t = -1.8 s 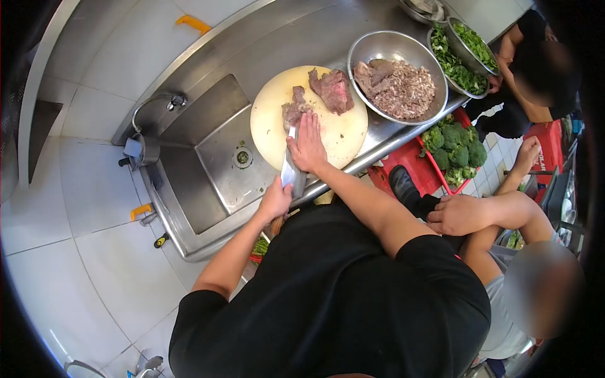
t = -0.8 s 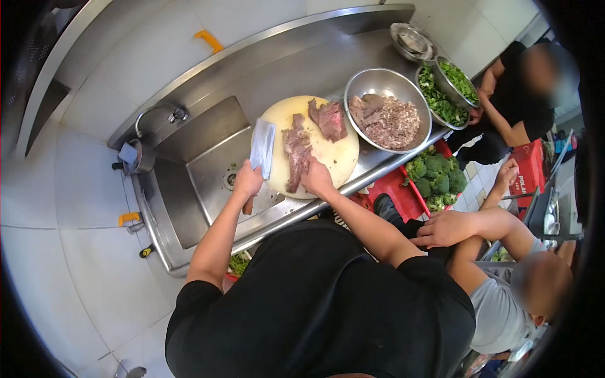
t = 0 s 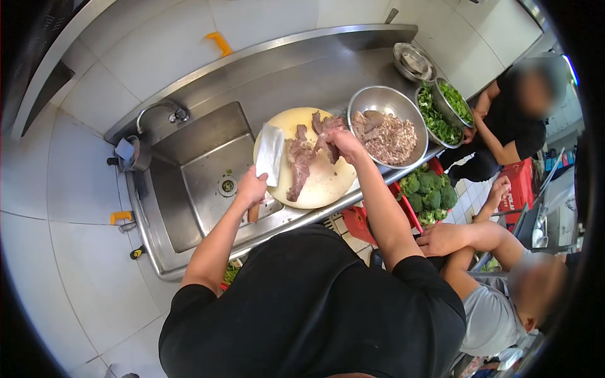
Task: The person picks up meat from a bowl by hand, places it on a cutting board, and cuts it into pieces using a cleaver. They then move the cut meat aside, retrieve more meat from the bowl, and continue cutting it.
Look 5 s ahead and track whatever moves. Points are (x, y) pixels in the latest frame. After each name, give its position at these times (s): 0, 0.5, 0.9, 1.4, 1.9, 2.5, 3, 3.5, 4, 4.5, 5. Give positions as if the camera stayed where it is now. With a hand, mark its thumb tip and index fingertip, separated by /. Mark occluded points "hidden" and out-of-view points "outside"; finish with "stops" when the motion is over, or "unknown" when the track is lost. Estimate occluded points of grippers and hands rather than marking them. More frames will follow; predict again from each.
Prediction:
cleaver with wooden handle: (268, 160) (296, 190) (279, 174) (261, 168) (262, 168) (262, 168) (277, 151) (278, 152) (277, 166) (279, 165) (283, 158)
long strip of meat: (300, 165) (300, 165) (300, 165) (300, 165) (300, 165) (295, 169) (294, 181) stops
small piece of meat: (302, 132) (302, 132) (302, 132) (299, 132) (319, 103) hidden hidden hidden hidden hidden hidden
left hand: (266, 174)/(261, 171) (287, 204)/(280, 202) (272, 192)/(268, 190) (257, 183)/(251, 182) (258, 183)/(251, 182) (260, 181)/(254, 181) (276, 165)/(274, 165) (277, 167)/(273, 166) (275, 180)/(270, 178) (277, 180)/(275, 176) (282, 174)/(279, 172)
right hand: (325, 141)/(326, 144) (334, 123)/(331, 126) (329, 119)/(331, 111) (300, 130)/(304, 128) (325, 96)/(320, 93) (297, 155)/(301, 135) (284, 166)/(298, 144) stops

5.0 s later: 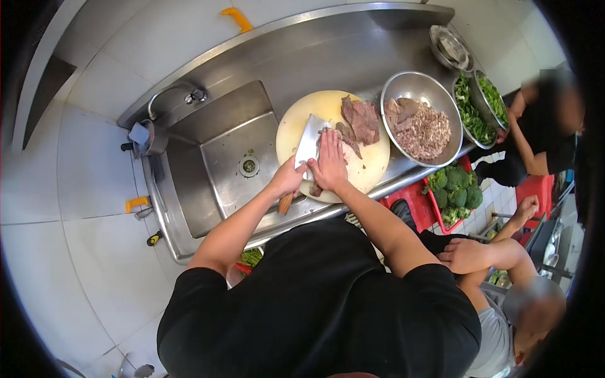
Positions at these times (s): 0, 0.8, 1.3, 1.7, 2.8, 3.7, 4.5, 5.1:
cleaver with wooden handle: (308, 147) (312, 152) (309, 164) (308, 172) (307, 180) (304, 191) (286, 154) (287, 157)
thin slice of meat: hidden hidden hidden hidden hidden hidden (350, 155) (359, 121)
left hand: (307, 166)/(303, 162) (307, 171)/(304, 167) (307, 180)/(304, 178) (307, 186)/(303, 184) (305, 196)/(301, 194) (301, 207)/(294, 203) (281, 169)/(276, 168) (286, 170)/(284, 170)
right hand: (307, 159)/(326, 133) (308, 158)/(330, 134) (308, 160)/(329, 135) (309, 161)/(330, 135) (309, 169)/(329, 145) (314, 165)/(335, 144) (350, 145)/(344, 141) (338, 139)/(341, 124)

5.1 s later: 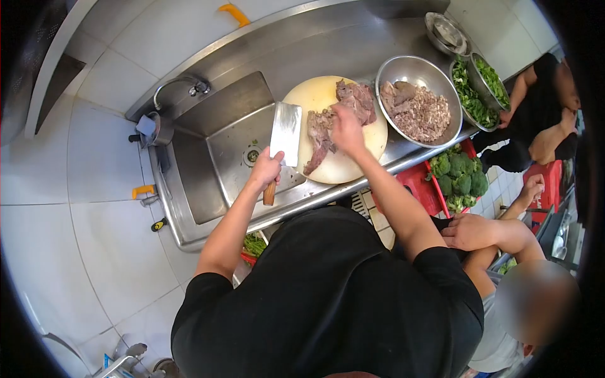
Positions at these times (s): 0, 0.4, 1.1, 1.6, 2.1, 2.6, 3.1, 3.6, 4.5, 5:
cleaver with wooden handle: (285, 138) (294, 125) (293, 127) (297, 114) (300, 112) (301, 117) (302, 117) (304, 121) (297, 139) (292, 152)
left hand: (283, 151)/(282, 151) (293, 136)/(291, 139) (289, 140)/(288, 141) (293, 128)/(290, 129) (297, 125)/(294, 126) (297, 130)/(296, 130) (298, 133)/(296, 133) (299, 136)/(298, 137) (294, 151)/(294, 152) (290, 163)/(288, 162)
right hand: (333, 119)/(336, 105) (301, 136)/(316, 111) (297, 140)/(315, 111) (296, 139)/(315, 111) unknown

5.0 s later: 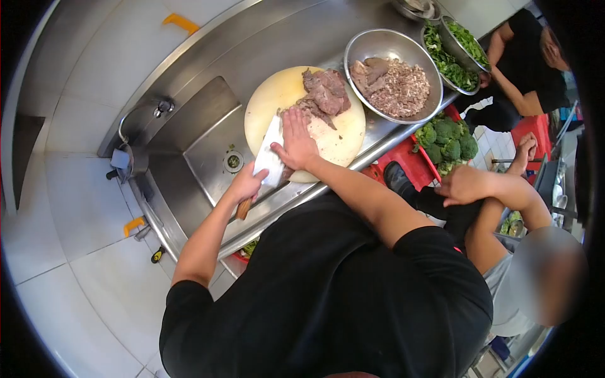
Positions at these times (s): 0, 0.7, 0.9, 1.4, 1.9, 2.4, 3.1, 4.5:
cleaver with wooden handle: (269, 158) (271, 159) (275, 152) (274, 161) (276, 160) (275, 167) (271, 186) (286, 150)
long strip of meat: (290, 159) (290, 159) (290, 159) (290, 159) (290, 159) (290, 159) (290, 159) (306, 119)
left hand: (269, 170)/(268, 168) (271, 171)/(270, 170) (275, 163)/(273, 163) (272, 177)/(268, 172) (276, 180)/(270, 176) (276, 183)/(269, 183) (267, 205)/(257, 203) (281, 167)/(277, 166)
right hand: (272, 144)/(289, 113) (273, 144)/(288, 113) (273, 144)/(290, 112) (273, 144)/(291, 112) (272, 146)/(292, 113) (272, 143)/(291, 111) (296, 138)/(306, 115) (308, 126)/(316, 120)

